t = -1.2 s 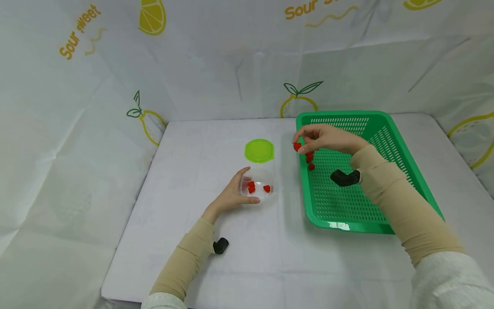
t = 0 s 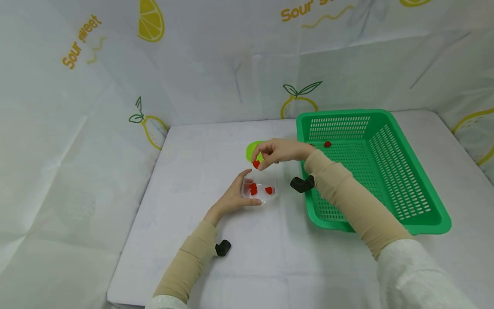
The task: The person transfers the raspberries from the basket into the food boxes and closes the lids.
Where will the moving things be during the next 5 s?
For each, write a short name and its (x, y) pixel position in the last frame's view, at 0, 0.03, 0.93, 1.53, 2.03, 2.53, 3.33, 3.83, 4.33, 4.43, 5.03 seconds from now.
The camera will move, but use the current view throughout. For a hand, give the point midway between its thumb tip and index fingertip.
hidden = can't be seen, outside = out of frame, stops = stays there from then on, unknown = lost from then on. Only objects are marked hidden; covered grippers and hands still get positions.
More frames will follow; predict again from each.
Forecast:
red raspberry: (256, 164) (255, 165) (260, 176) (261, 190) stops
right hand: (261, 165) (261, 166) (265, 177) (265, 178) (263, 170) (285, 151) (320, 159) (322, 167) stops

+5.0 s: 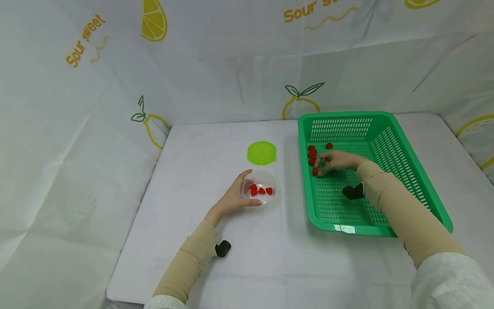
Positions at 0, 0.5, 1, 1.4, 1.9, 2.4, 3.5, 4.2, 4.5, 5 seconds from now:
red raspberry: (315, 172) (316, 164) (312, 159) (293, 158) (266, 162) (260, 173) (262, 178) (264, 185) stops
right hand: (324, 171) (325, 163) (322, 159) (301, 158) (273, 162) (266, 173) (268, 177) (267, 178) (265, 174) (286, 148)

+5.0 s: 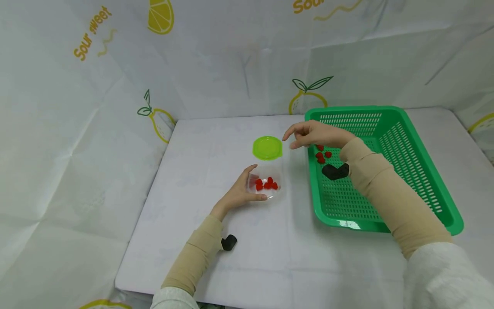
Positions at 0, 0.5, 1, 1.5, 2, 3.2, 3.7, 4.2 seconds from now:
red raspberry: (328, 154) (328, 154) (328, 154) (328, 154) (328, 155) (328, 155) (326, 146) (317, 137)
right hand: (293, 144) (322, 139) (332, 145) (332, 153) (333, 156) (334, 155) (333, 146) (325, 137)

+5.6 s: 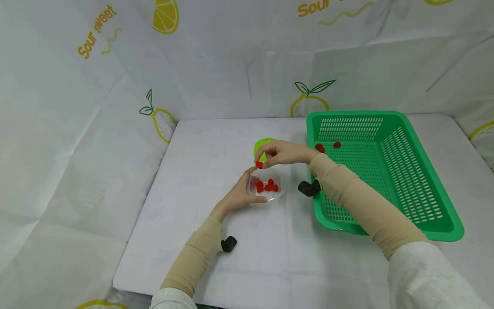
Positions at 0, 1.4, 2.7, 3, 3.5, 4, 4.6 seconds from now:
red raspberry: (259, 164) (264, 182) stops
right hand: (265, 165) (269, 177) (281, 148) (307, 135) (327, 143) (328, 160) (327, 162)

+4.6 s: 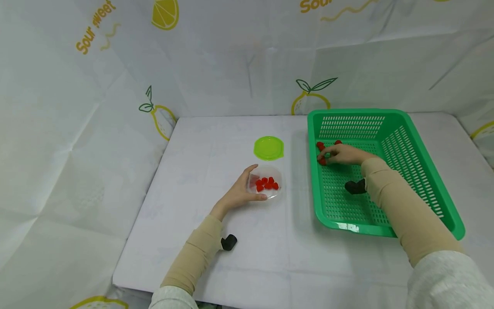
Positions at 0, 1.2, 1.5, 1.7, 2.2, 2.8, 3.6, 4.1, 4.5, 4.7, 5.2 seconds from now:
red raspberry: (323, 161) (328, 159) (326, 156) (321, 155) (290, 157) (263, 179) (262, 183) (262, 183) (271, 195) stops
right hand: (328, 161) (334, 158) (332, 154) (326, 154) (296, 157) (269, 177) (270, 188) (269, 190) (268, 189) (267, 185) (280, 158)

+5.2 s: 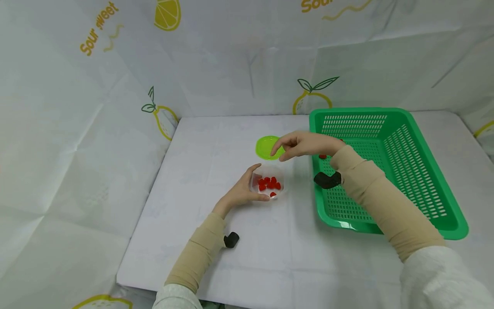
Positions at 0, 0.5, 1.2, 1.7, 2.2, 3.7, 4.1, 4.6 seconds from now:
red raspberry: (323, 156) (323, 156) (323, 156) (323, 156) (324, 155) (325, 159) (325, 148) (297, 151)
right hand: (282, 157) (318, 139) (331, 146) (331, 150) (330, 153) (331, 158) (331, 147) (303, 151)

